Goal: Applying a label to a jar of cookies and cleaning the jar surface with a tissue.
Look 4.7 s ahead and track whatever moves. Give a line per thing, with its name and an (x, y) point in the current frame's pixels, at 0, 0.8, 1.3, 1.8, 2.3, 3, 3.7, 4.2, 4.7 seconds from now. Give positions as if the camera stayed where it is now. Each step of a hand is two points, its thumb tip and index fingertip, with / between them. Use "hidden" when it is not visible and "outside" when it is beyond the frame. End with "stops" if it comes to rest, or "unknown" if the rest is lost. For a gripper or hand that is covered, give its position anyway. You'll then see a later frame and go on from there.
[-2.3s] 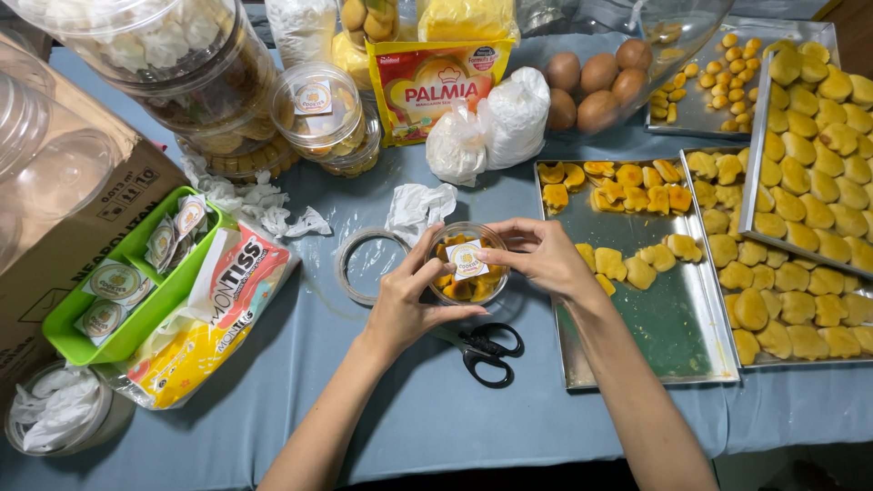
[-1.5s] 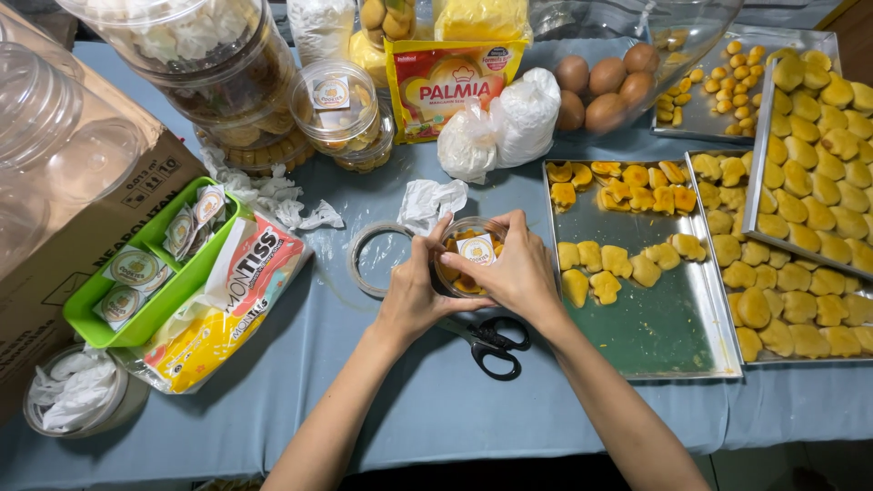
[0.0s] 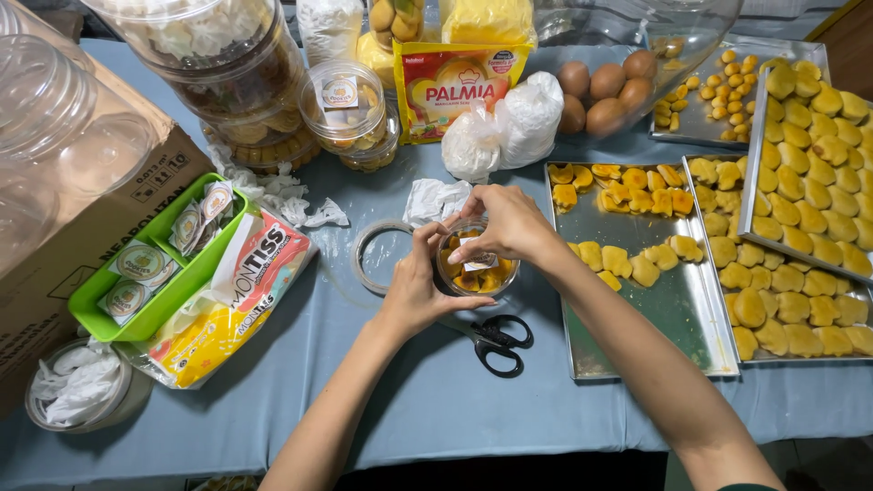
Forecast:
small labelled jar of cookies: (476, 261) (477, 258) (441, 235) (354, 211) (319, 190) stops
empty clear plastic jar: hidden hidden hidden hidden hidden hidden outside (457, 225) (483, 256)
clear round plastic lid: hidden hidden hidden hidden hidden hidden outside (485, 216) (453, 251)
left hand: (491, 303)/(445, 239) (496, 297)/(453, 244) (472, 270)/(406, 246) (392, 217)/(326, 209) (349, 201)/(338, 196) (250, 170)/(212, 154) outside (401, 219)/(412, 182) (462, 306)/(455, 195)
right hand: (457, 263)/(464, 219) (486, 249)/(482, 195) (512, 229)/(501, 214) (516, 227)/(506, 220) (506, 230)/(500, 225) (457, 337)/(486, 319) (458, 332)/(479, 319) (469, 305)/(516, 185) (481, 311)/(516, 213)

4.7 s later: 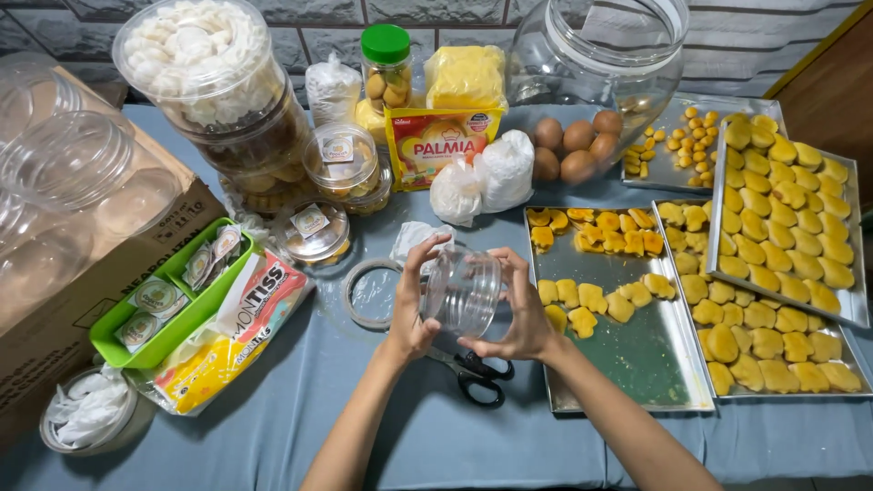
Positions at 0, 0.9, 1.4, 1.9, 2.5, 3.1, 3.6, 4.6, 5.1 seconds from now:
empty clear plastic jar: (461, 291) (452, 291) (460, 295) (381, 260) (384, 264) (405, 272) (453, 299) (442, 295) (444, 290)
clear round plastic lid: (439, 286) (473, 292) (490, 295) (473, 286) (468, 297) stops
crumpled white tissue: (416, 240) (416, 240) (416, 240) (416, 240) (426, 231) (421, 274) (442, 274) (430, 309) (441, 294)
left hand: (436, 336)/(435, 235) (438, 289)/(445, 251) (458, 319)/(467, 266) (359, 267)/(349, 224) (375, 273)/(362, 230) (360, 252)/(395, 224) (434, 285)/(462, 256) (436, 328)/(443, 268) (434, 313)/(442, 262)
right hand: (462, 343)/(493, 251) (454, 358)/(480, 266) (466, 340)/(486, 261) (454, 330)/(472, 276) (429, 261)/(410, 252) (446, 288)/(428, 291) (446, 296)/(440, 288) (443, 315)/(432, 316) (462, 286)/(440, 267)

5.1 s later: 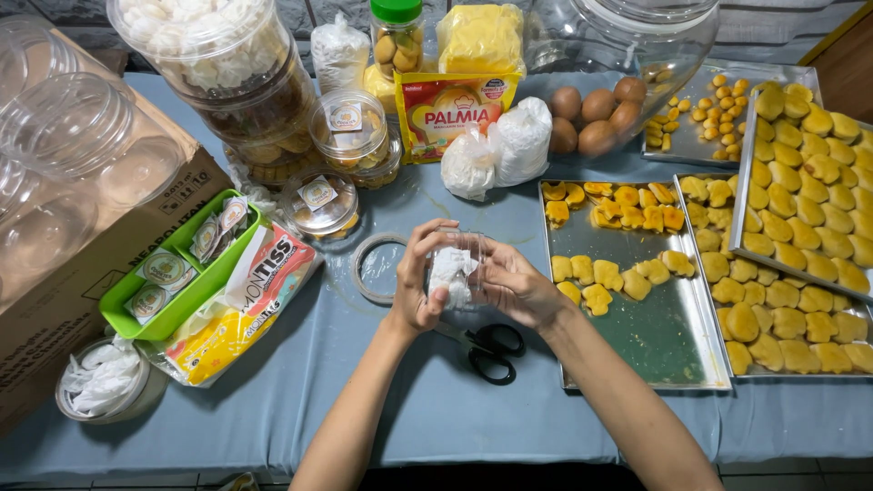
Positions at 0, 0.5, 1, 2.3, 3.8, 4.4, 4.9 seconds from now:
crumpled white tissue: (452, 273) (436, 279) (441, 286) (448, 253) (457, 248) (452, 266) (447, 274)
left hand: (445, 292)/(453, 239) (425, 260)/(441, 220) (447, 282)/(453, 234) (439, 298)/(438, 239) (454, 306)/(463, 246) (431, 283)/(460, 236) (466, 313)/(449, 247)
right hand: (473, 264)/(451, 246) (445, 290)/(424, 291) (446, 294)/(425, 287) (459, 256)/(455, 233) (464, 275)/(454, 270) (461, 289)/(444, 290) (459, 264)/(447, 258)

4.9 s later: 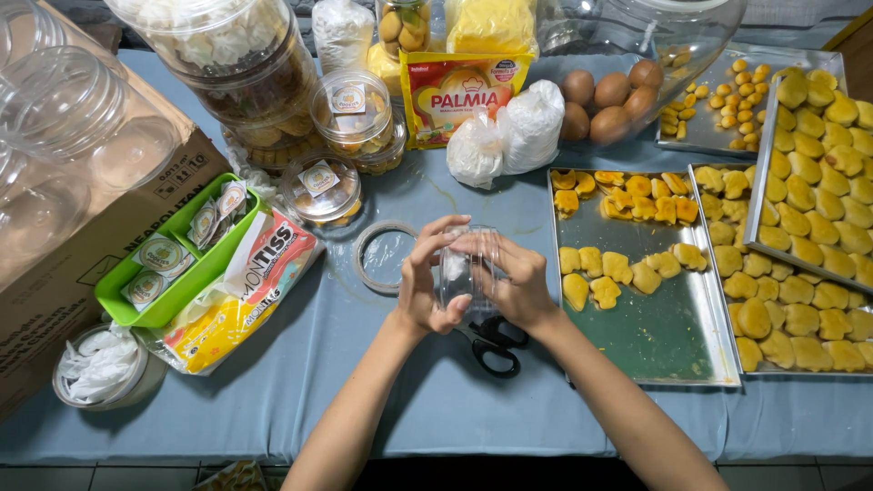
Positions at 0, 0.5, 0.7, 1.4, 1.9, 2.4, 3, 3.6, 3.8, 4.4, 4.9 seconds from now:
empty clear plastic jar: (468, 270) (469, 268) (473, 263) (465, 249) (470, 244) (478, 263) (469, 269) (479, 268) (477, 267) (471, 262) (468, 252)
crumpled white tissue: (454, 266) (463, 289) (468, 282) (479, 249) (475, 268) (468, 243) (470, 238) (470, 299) (467, 298) (464, 275) (473, 268)
left hand: (472, 305)/(455, 238) (496, 313)/(433, 235) (499, 305)/(457, 213) (486, 287)/(465, 211) (487, 289)/(455, 201) (491, 313)/(460, 215) (469, 300)/(480, 225) (485, 314)/(465, 214) (483, 311)/(463, 214) (481, 308)/(458, 207) (489, 295)/(454, 201)
right hand: (465, 255)/(453, 248) (498, 244)/(469, 260) (513, 236)/(480, 252) (483, 242)/(481, 247) (474, 289)/(480, 277) (465, 322)/(470, 265) (461, 334)/(476, 269) (471, 318)/(462, 302) (467, 310)/(463, 297) (461, 291)/(458, 265) (497, 296)/(479, 280)

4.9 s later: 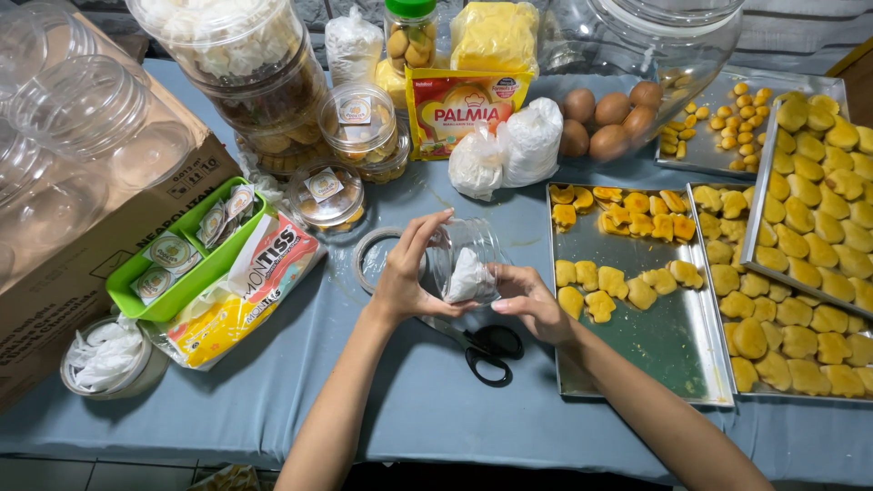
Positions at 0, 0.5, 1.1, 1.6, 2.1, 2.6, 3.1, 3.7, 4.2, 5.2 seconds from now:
empty clear plastic jar: (464, 261) (459, 248) (458, 238) (450, 232) (453, 234) (450, 234) (455, 235) (454, 239) (471, 247) (480, 263)
crumpled white tissue: (468, 277) (485, 262) (520, 241) (522, 237) (486, 249) (481, 256) (488, 261) (478, 270) (488, 276) (481, 296)
left hand: (482, 304)/(451, 210) (470, 284)/(468, 226) (478, 272)/(443, 214) (475, 266)/(431, 207) (476, 270)/(439, 215) (469, 268)/(436, 213) (477, 270)/(444, 216) (476, 279)/(442, 228) (463, 280)/(460, 227) (477, 272)/(497, 260)
right hand: (490, 305)/(473, 289) (483, 265)/(483, 275) (524, 239)/(533, 252) (527, 238)/(534, 251) (493, 272)/(508, 280) (520, 290)/(485, 294) (533, 264)/(511, 253) (488, 273)/(486, 265) (472, 298)/(482, 284) (461, 314)/(461, 296)

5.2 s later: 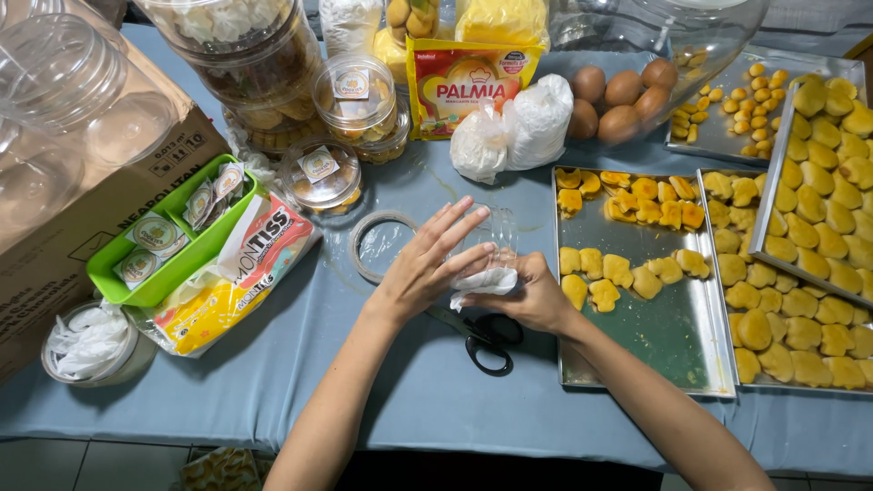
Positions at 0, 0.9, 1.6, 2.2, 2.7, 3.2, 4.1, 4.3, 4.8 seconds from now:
empty clear plastic jar: (484, 250) (488, 248) (483, 249) (486, 248) (484, 243) (480, 232) (482, 234) (476, 240) (462, 228)
crumpled white tissue: (484, 284) (513, 268) (502, 268) (507, 266) (520, 251) (502, 265) (504, 268) (512, 265) (491, 248)
left hand: (481, 259)/(503, 248) (485, 265)/(505, 258) (484, 296)/(482, 209) (490, 297)/(473, 203) (472, 262)/(496, 228) (470, 262)/(474, 212) (468, 268)/(472, 203) (457, 248)/(489, 215) (466, 258)/(450, 183)
right hand: (463, 302)/(463, 283) (496, 264)/(501, 278) (480, 273)/(496, 275) (482, 266)/(498, 276) (494, 246)/(494, 249) (471, 284)/(479, 275) (476, 280)/(479, 265) (478, 274)/(482, 262) (508, 272)/(492, 211)

